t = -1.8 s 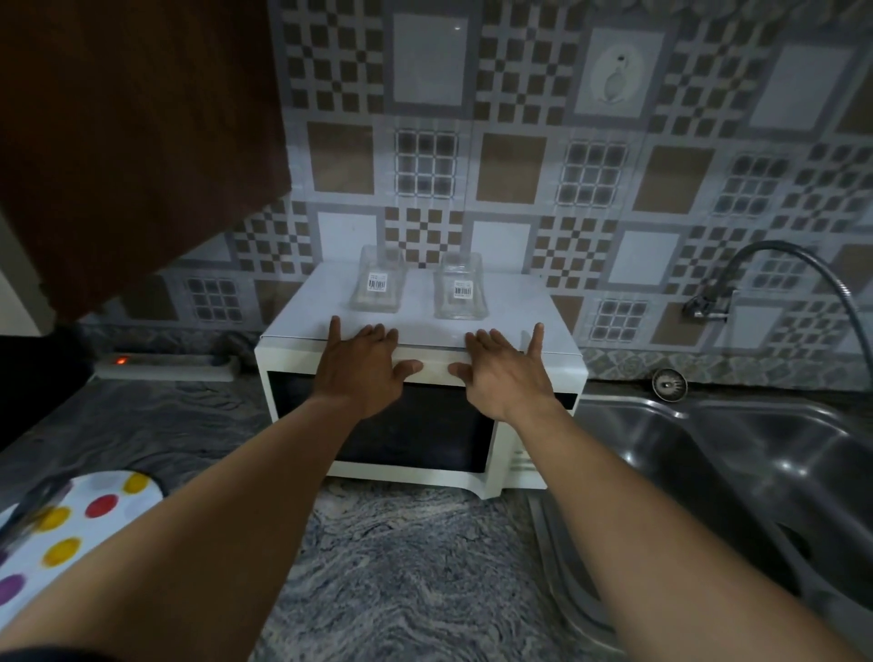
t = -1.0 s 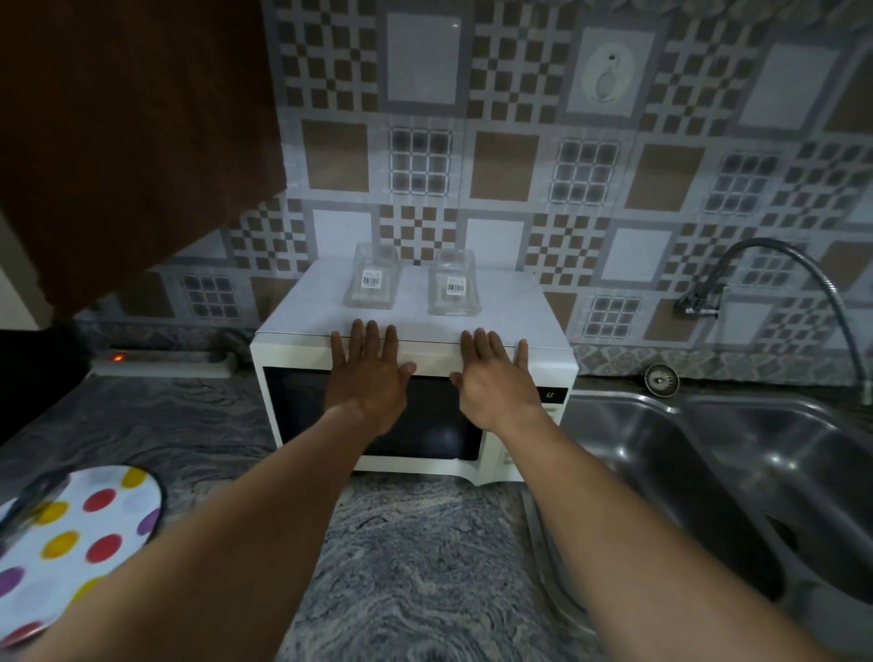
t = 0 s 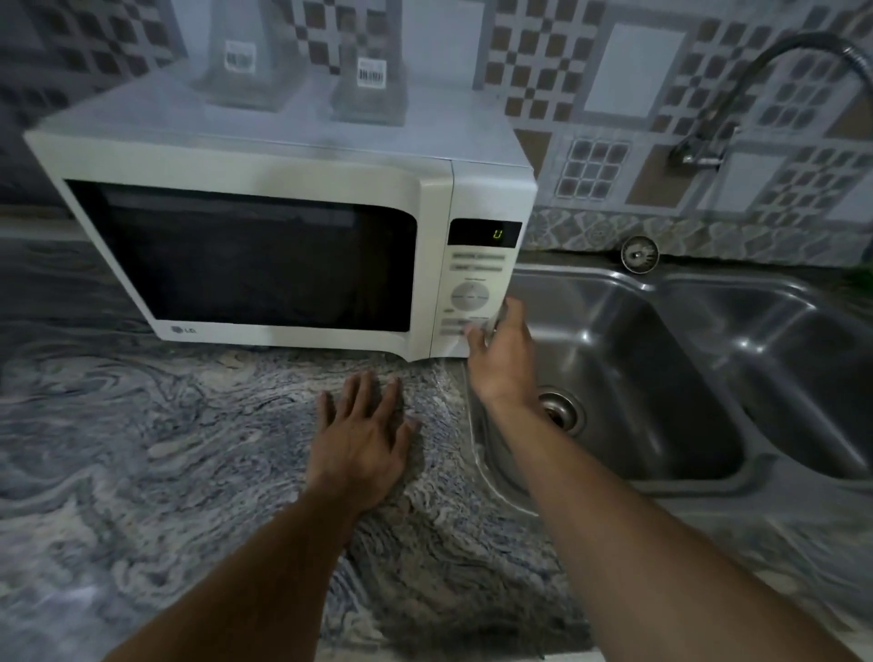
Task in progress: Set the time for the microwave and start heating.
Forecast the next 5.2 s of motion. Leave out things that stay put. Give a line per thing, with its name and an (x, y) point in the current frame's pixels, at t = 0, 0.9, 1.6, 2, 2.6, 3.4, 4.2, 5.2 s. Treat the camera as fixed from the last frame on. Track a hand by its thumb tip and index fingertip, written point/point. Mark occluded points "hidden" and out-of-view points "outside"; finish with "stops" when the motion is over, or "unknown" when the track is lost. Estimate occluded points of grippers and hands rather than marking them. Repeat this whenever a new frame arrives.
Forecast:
left hand: (413, 415)/(394, 370) (414, 415)/(393, 368) (395, 411)/(378, 369) (389, 415)/(381, 371) (390, 415)/(381, 369) (391, 417)/(382, 370) (390, 416)/(379, 371) (395, 410)/(383, 368)
right hand: (473, 323)/(494, 306) (475, 298)/(493, 306) (451, 352)/(487, 328) (432, 421)/(452, 384) stops

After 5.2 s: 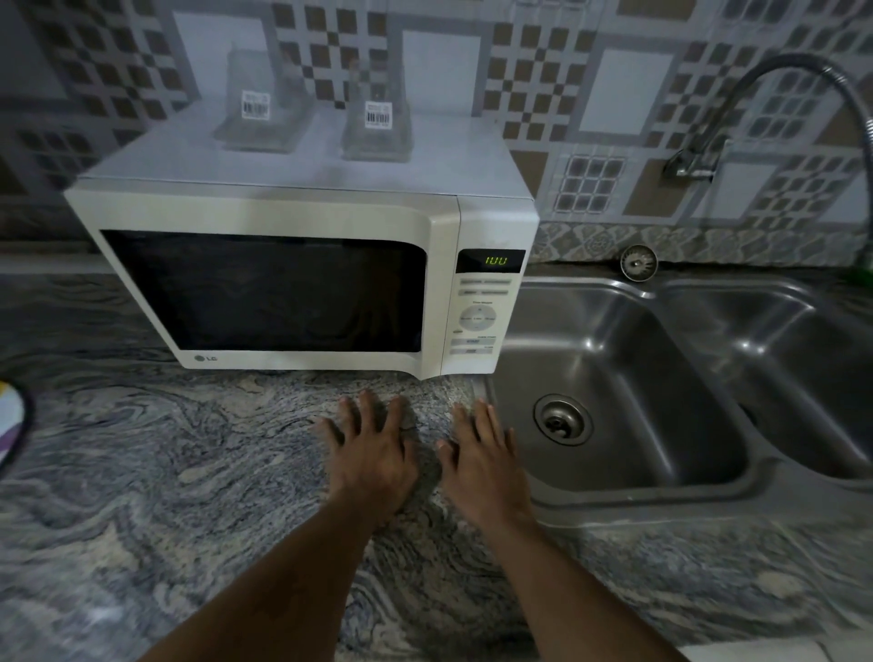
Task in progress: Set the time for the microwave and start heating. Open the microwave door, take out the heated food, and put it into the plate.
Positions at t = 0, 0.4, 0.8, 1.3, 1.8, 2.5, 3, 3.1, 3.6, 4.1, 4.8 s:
white microwave door with dark window: (276, 291) (276, 291) (276, 291) (276, 291) (276, 291) (285, 290) (286, 289) (288, 288) (283, 312) (268, 322) (196, 458)
left hand: (411, 429)/(397, 388) (415, 429)/(401, 387) (416, 430)/(402, 386) (416, 414)/(400, 382) (438, 267)/(439, 292) (436, 267)/(433, 308) (435, 267)/(432, 308) (435, 267)/(435, 306) (407, 301)/(416, 342) (402, 217)/(287, 207) (192, 287)/(74, 254)
right hand: (444, 435)/(458, 399) (472, 350)/(496, 336) (477, 351)/(493, 347) (499, 319)/(508, 291) (492, 231)/(491, 185) (511, 234)/(492, 178) (513, 227)/(493, 175) (513, 226)/(495, 176) (514, 239)/(491, 176) (496, 240)/(482, 198) (349, 241)/(354, 197)

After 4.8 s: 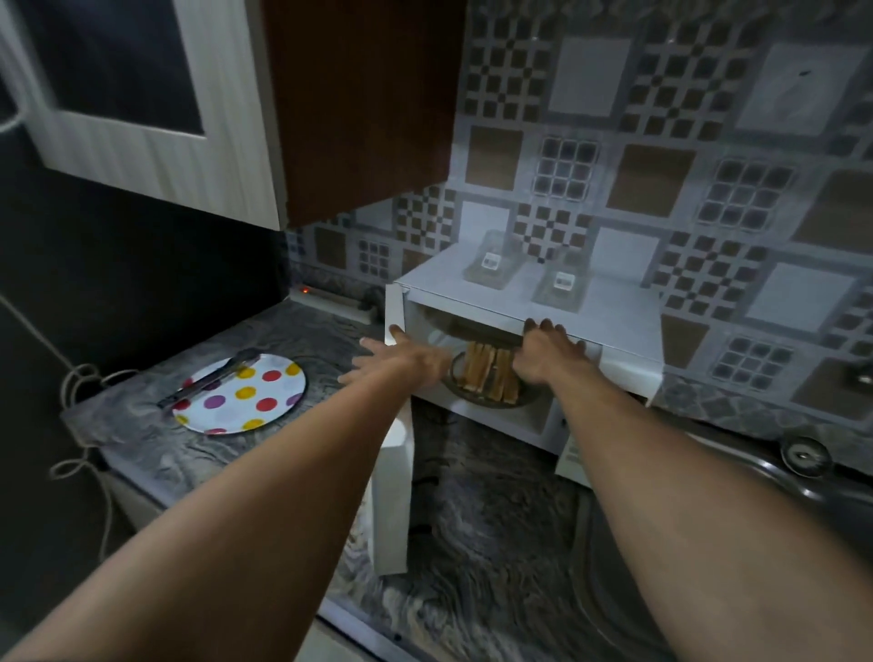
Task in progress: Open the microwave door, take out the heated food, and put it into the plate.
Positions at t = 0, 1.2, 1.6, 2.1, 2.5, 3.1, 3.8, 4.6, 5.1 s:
white microwave door with dark window: (393, 444) (310, 390) (291, 400) (293, 379) stops
polka dot plate: (241, 393) (241, 393) (241, 393) (241, 393) (241, 393) (241, 393) (229, 391) (181, 377) (90, 385)
left hand: (434, 353)/(390, 323) (354, 320)/(331, 312) (315, 310)/(309, 310) (250, 324)/(263, 324) (187, 331)/(202, 321) (210, 353)/(222, 343) (214, 368)/(216, 366) (166, 348)/(185, 340) (67, 356)/(91, 340)
right hand: (518, 352)/(529, 327) (361, 280)/(384, 272) (343, 290)/(351, 279) (273, 289)/(300, 292) (224, 315)/(257, 311) (257, 375)/(288, 361) (268, 392)/(299, 396) (221, 386)/(249, 368) (145, 385)/(184, 372)

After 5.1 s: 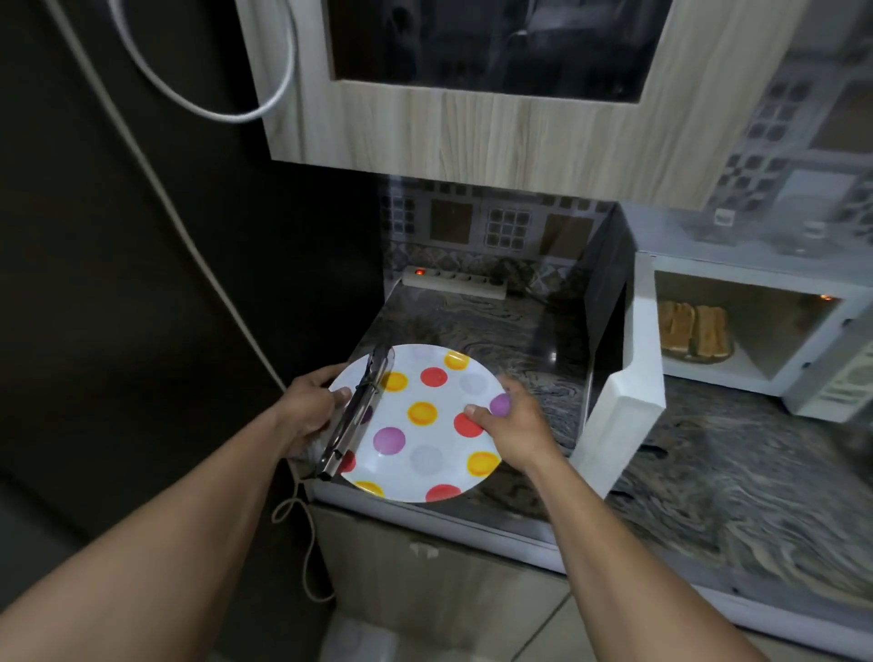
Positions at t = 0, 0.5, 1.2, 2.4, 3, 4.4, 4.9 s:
polka dot plate: (416, 420) (441, 518) outside (782, 496) (719, 468) (697, 468) (717, 464)
metal tongs: (355, 411) (355, 411) (355, 411) (355, 411) (355, 411) (355, 411) (641, 457)
left hand: (345, 392)/(356, 369) (346, 469)/(372, 429) (629, 629)/(652, 567) (698, 460)/(697, 436) (671, 437)/(648, 410) (689, 418)/(655, 426) (716, 431)/(673, 442)
right hand: (460, 409)/(477, 386) (515, 495)/(523, 464) outside (850, 502)/(856, 475) (772, 469)/(773, 446) (752, 461)/(766, 449) (719, 447)/(725, 465)

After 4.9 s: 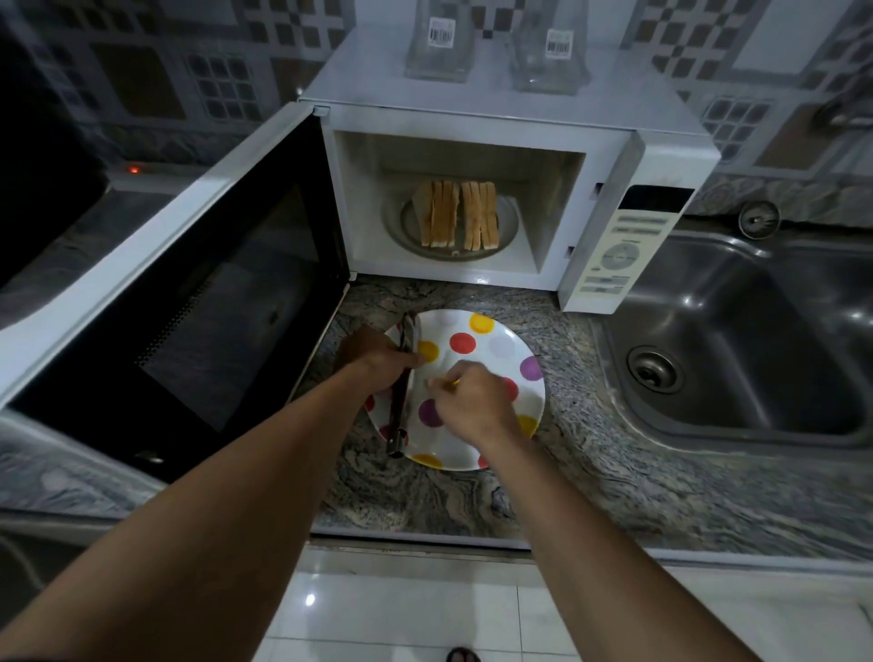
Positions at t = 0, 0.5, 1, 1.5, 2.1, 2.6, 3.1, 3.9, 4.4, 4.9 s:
metal tongs: (402, 384) (416, 355) (454, 278) (480, 254) (491, 296) (499, 248) (488, 250) (490, 245) (498, 247) (517, 277)
stack of bread slices: (480, 216) (480, 216) (480, 216) (480, 216) (480, 216) (480, 216) (481, 211) (482, 206) (494, 214) (520, 252)
left hand: (438, 353)/(403, 370) (429, 339)/(424, 335) (465, 247)/(458, 261) (492, 237)/(496, 242) (398, 375)/(372, 337) (399, 372)/(372, 341) (396, 367)/(371, 338) (397, 367)/(372, 353) (396, 368)/(370, 353) (397, 363)/(368, 336)
right hand: (433, 375)/(443, 394) (396, 392)/(419, 419) (418, 353)/(437, 345) (484, 297)/(480, 320) (500, 319)/(516, 331) (495, 264)/(522, 271) (487, 258)/(492, 264) (485, 243)/(495, 251) (500, 256)/(506, 261) (532, 302)/(541, 314)

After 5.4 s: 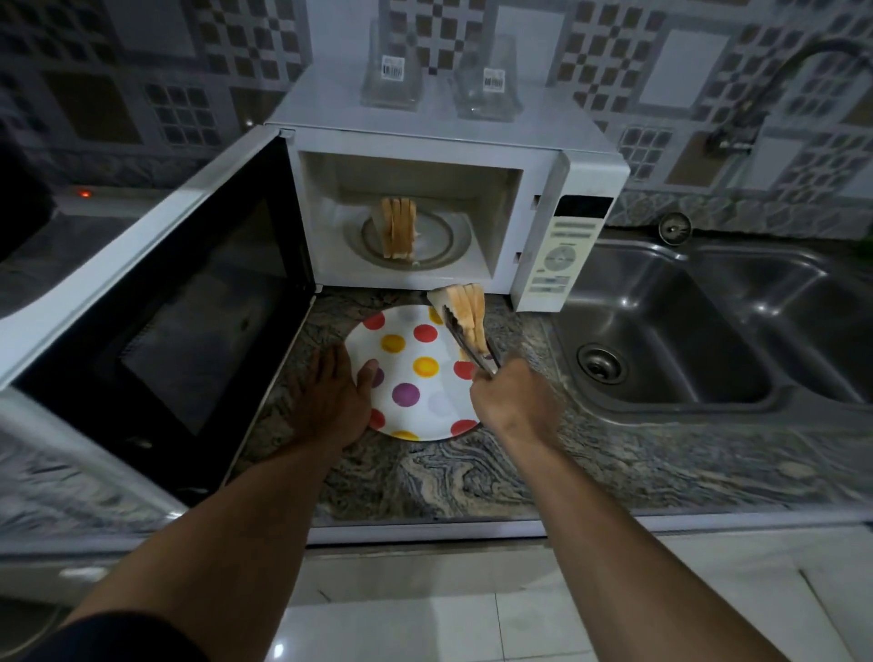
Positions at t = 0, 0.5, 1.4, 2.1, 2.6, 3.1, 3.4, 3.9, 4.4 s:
metal tongs: (472, 348) (470, 371) (461, 369) (453, 317) (419, 235) (400, 232) (400, 232) (408, 237) (404, 289)
stack of bread slices: (464, 314) (457, 339) (444, 348) (444, 348) (444, 348) (444, 348) (444, 348) (444, 348) hidden
stack of bread slices: (397, 228) (397, 228) (397, 228) (397, 228) (397, 228) (397, 218) (398, 217) (403, 219) (400, 267)
right hand: (482, 366)/(498, 374) (476, 394)/(496, 393) (460, 397)/(491, 393) (454, 337)/(485, 338) (416, 257)/(441, 261) (400, 251)/(411, 250) (406, 250)/(413, 249) (409, 260)/(423, 259) (418, 311)/(437, 320)

